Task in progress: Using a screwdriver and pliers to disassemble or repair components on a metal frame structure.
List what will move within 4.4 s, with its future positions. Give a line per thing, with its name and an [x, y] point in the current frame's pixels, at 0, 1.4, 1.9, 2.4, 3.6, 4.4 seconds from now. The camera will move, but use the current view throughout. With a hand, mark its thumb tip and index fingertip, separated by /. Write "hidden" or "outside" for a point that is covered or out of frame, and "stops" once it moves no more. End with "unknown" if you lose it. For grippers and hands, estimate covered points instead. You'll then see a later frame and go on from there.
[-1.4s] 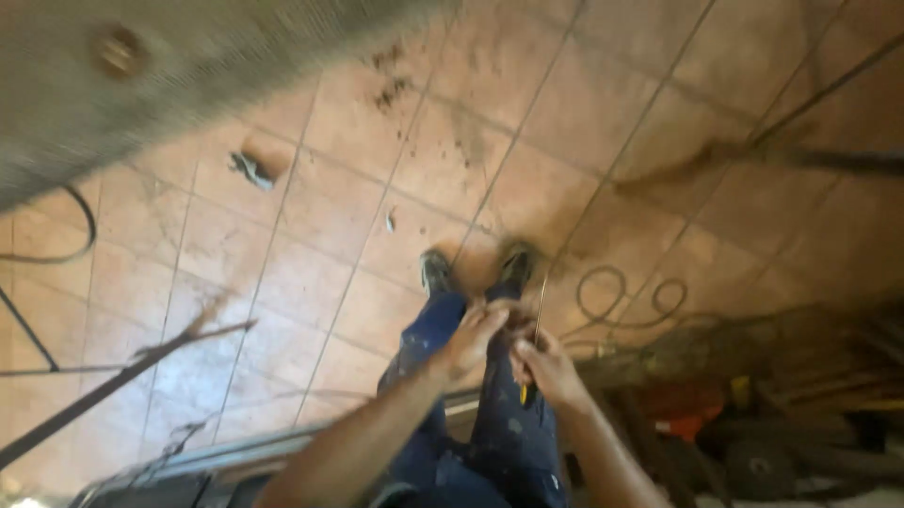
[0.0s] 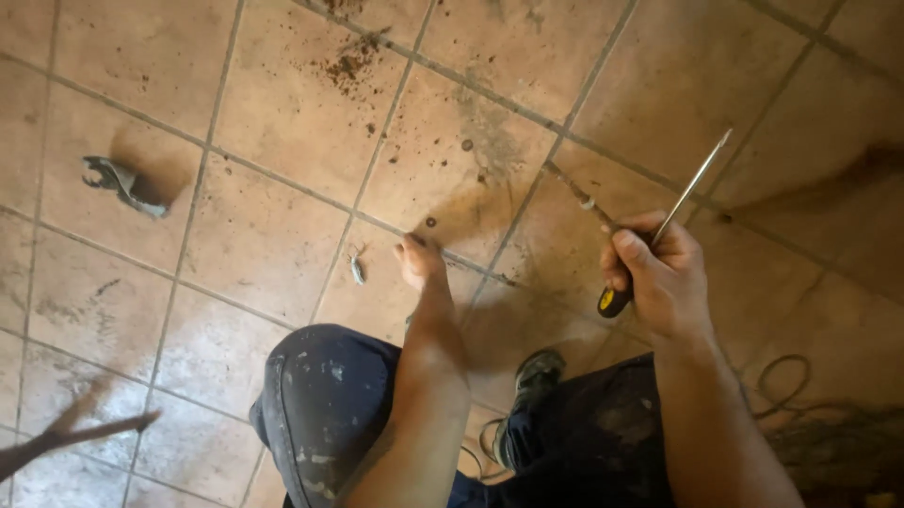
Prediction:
black and yellow screwdriver: [661, 233] [663, 238] [672, 236] outside hidden hidden
long rusty bolt with washer: [588, 202] [591, 207] [596, 206] [752, 326] hidden hidden
left hand: [430, 238]/[418, 238] [458, 134]/[458, 139] [478, 150]/[469, 153] [675, 140]/[702, 173] unknown
right hand: [618, 235]/[618, 229] [624, 244]/[623, 234] [631, 239]/[629, 233] [836, 469]/[805, 474] unknown

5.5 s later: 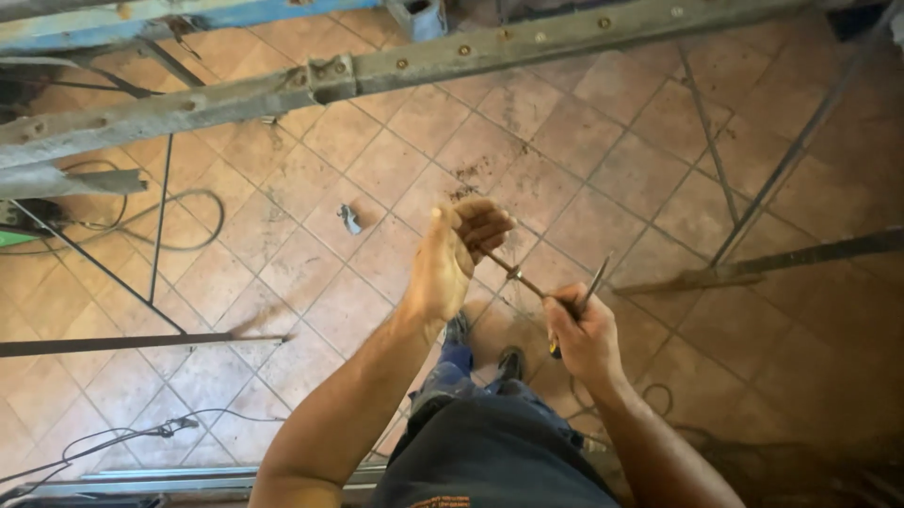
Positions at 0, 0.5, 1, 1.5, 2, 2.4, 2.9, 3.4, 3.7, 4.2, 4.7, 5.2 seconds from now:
black and yellow screwdriver: [583, 302] [593, 311] [614, 323] [616, 318] [624, 320] [628, 321] [568, 306] [345, 277] [190, 275] [32, 243] outside outside
long rusty bolt with washer: [514, 274] [532, 273] [547, 285] [542, 280] [550, 275] [550, 278] [486, 278] [242, 283] [86, 299] outside outside outside
left hand: [443, 209]/[492, 205] [482, 250]/[485, 242] [482, 226]/[489, 222] [498, 233]/[511, 242] [499, 230]/[508, 221] [518, 243]/[524, 230] [450, 252]/[457, 244] [158, 288]/[157, 262] outside outside outside outside
right hand: [549, 305]/[547, 307] [561, 305]/[556, 304] [580, 318]/[576, 316] [578, 313]/[576, 312] [587, 310]/[583, 310] [585, 311]/[582, 311] [525, 305]/[523, 302] [320, 289]/[315, 287] [172, 292]/[172, 296] [19, 263]/[25, 263] outside outside

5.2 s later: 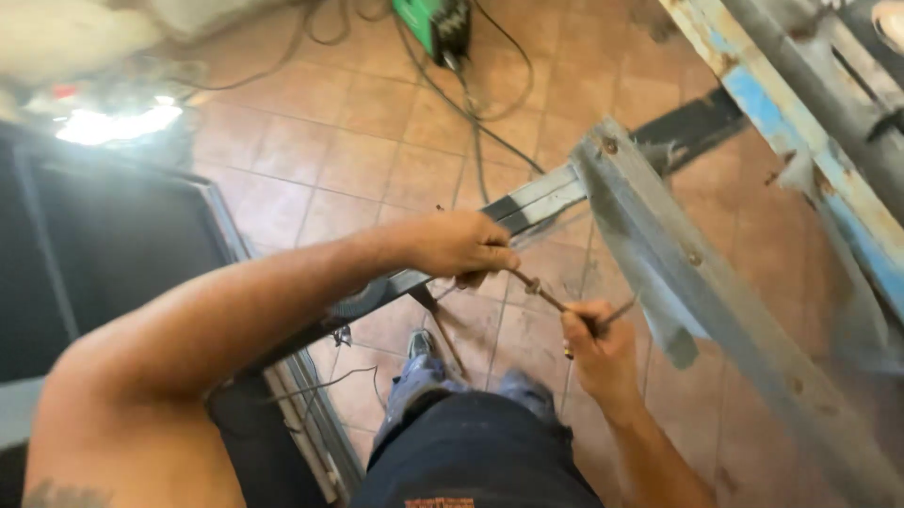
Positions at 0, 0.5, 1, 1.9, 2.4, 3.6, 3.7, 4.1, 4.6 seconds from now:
black and yellow screwdriver: [605, 322] [582, 300] [563, 271] [522, 254] [526, 259] outside outside outside outside
long rusty bolt with washer: [534, 286] [520, 248] [506, 224] [482, 231] [485, 238] hidden hidden hidden hidden
left hand: [520, 265]/[501, 279] [506, 218]/[495, 216] [494, 192]/[477, 201] [464, 209]/[469, 205] [464, 221]/[477, 213] [724, 490]/[698, 500] outside outside outside
right hand: [569, 317]/[568, 313] [551, 286]/[548, 285] [535, 263]/[533, 265] [502, 259]/[504, 251] [504, 262]/[503, 256] outside/[645, 507] outside outside outside

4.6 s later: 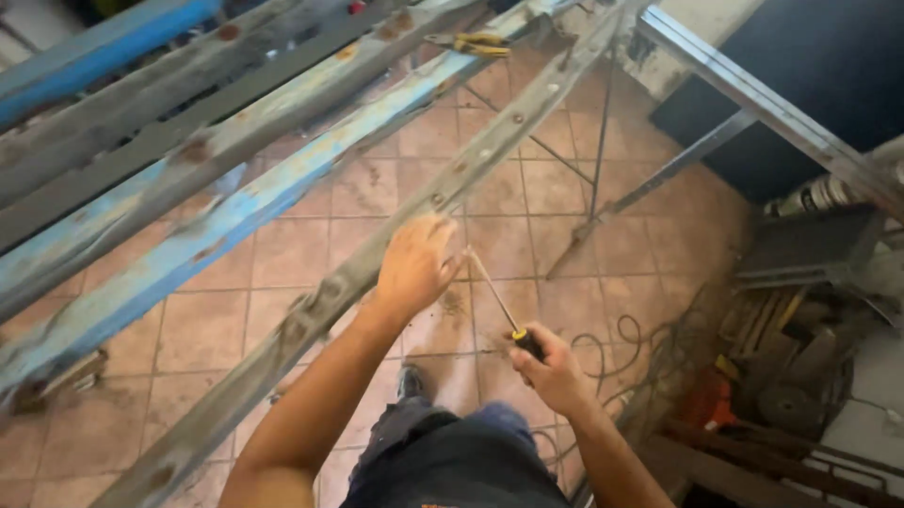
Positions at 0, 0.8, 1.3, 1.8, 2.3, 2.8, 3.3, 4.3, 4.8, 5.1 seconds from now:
black and yellow screwdriver: [508, 316] [611, 119] [495, 69] [446, 21] [435, 46] [454, 16] stops
yellow-handled pliers: [473, 44] [473, 44] [473, 44] [550, 29] [604, 8] [616, 35] [603, 75] [561, 81] [573, 64] [576, 62]
rusty protruding bolt: [566, 59] [566, 59] hidden hidden hidden hidden hidden [574, 15] [556, 53] [559, 49]
left hand: [467, 257]/[454, 226] [604, 58]/[592, 57] [504, 29]/[507, 51] outside/[453, 10] [437, 7]/[429, 35] [561, 42]/[560, 47] [569, 27]/[568, 35] [579, 12]/[579, 9] [586, 43]/[579, 67] [591, 47]/[591, 62]
right hand: [513, 353]/[512, 347] [630, 135]/[625, 133] [524, 45]/[517, 31] [562, 45]/[554, 27] [602, 33]/[587, 32] [626, 52]/[617, 51] [618, 92]/[602, 91] [577, 91]/[552, 95] [582, 62]/[570, 89] [590, 44]/[582, 96]

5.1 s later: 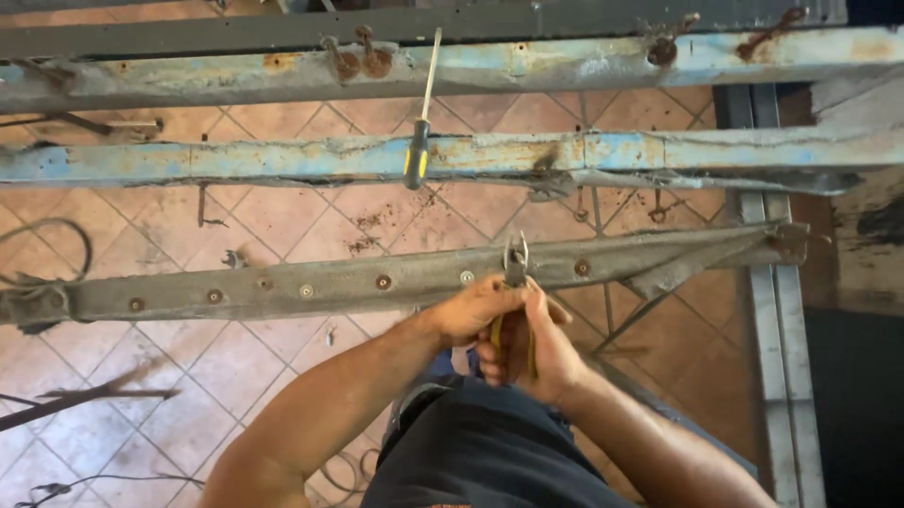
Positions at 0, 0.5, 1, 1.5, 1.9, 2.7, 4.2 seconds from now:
yellow-handled pliers: [516, 289] [519, 282] [522, 290] [521, 287] [603, 323] [569, 324] [574, 316]
left hand: [543, 291]/[542, 301] [546, 281]/[555, 325] [538, 289]/[558, 319] [546, 271]/[552, 310] [536, 352]/[532, 337] [519, 261]/[527, 253] [504, 262]/[523, 237]
right hand: [545, 287]/[478, 333] [549, 302]/[483, 331] [553, 296]/[494, 341] [542, 287]/[493, 331] [566, 347]/[572, 340] [558, 368]/[560, 356] [560, 349]/[559, 349]

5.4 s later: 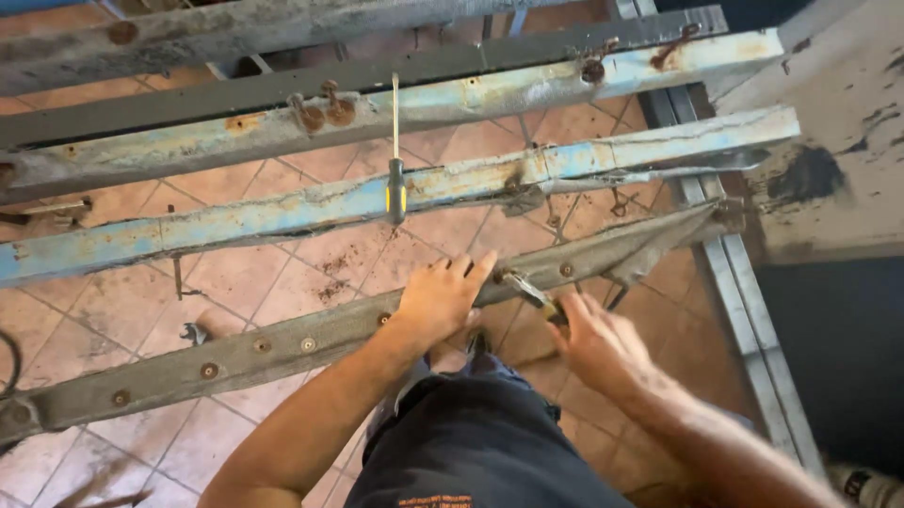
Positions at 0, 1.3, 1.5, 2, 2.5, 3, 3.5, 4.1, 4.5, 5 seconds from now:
black and yellow screwdriver: [395, 152] [379, 127] [399, 145] [541, 264] [575, 338] [550, 343] [572, 301] [571, 298] [549, 203] [494, 181]
yellow-handled pliers: [542, 301] [471, 112] [470, 131] [479, 140] stops
left hand: [476, 310]/[492, 249] [403, 179]/[378, 145] [426, 204]/[401, 156] [550, 336]/[566, 309] [489, 305]/[495, 297] [495, 313]/[509, 313] [500, 287]/[501, 279] [506, 295]/[460, 266] [491, 294]/[463, 265] [454, 288]/[427, 275]
right hand: [556, 321]/[564, 301] [462, 132]/[492, 116] [467, 147]/[491, 112] [581, 317]/[567, 285] [604, 390]/[602, 356] [561, 395]/[564, 364] [593, 346]/[599, 314] [604, 341]/[602, 301] [591, 118]/[595, 134] [435, 90]/[448, 101]

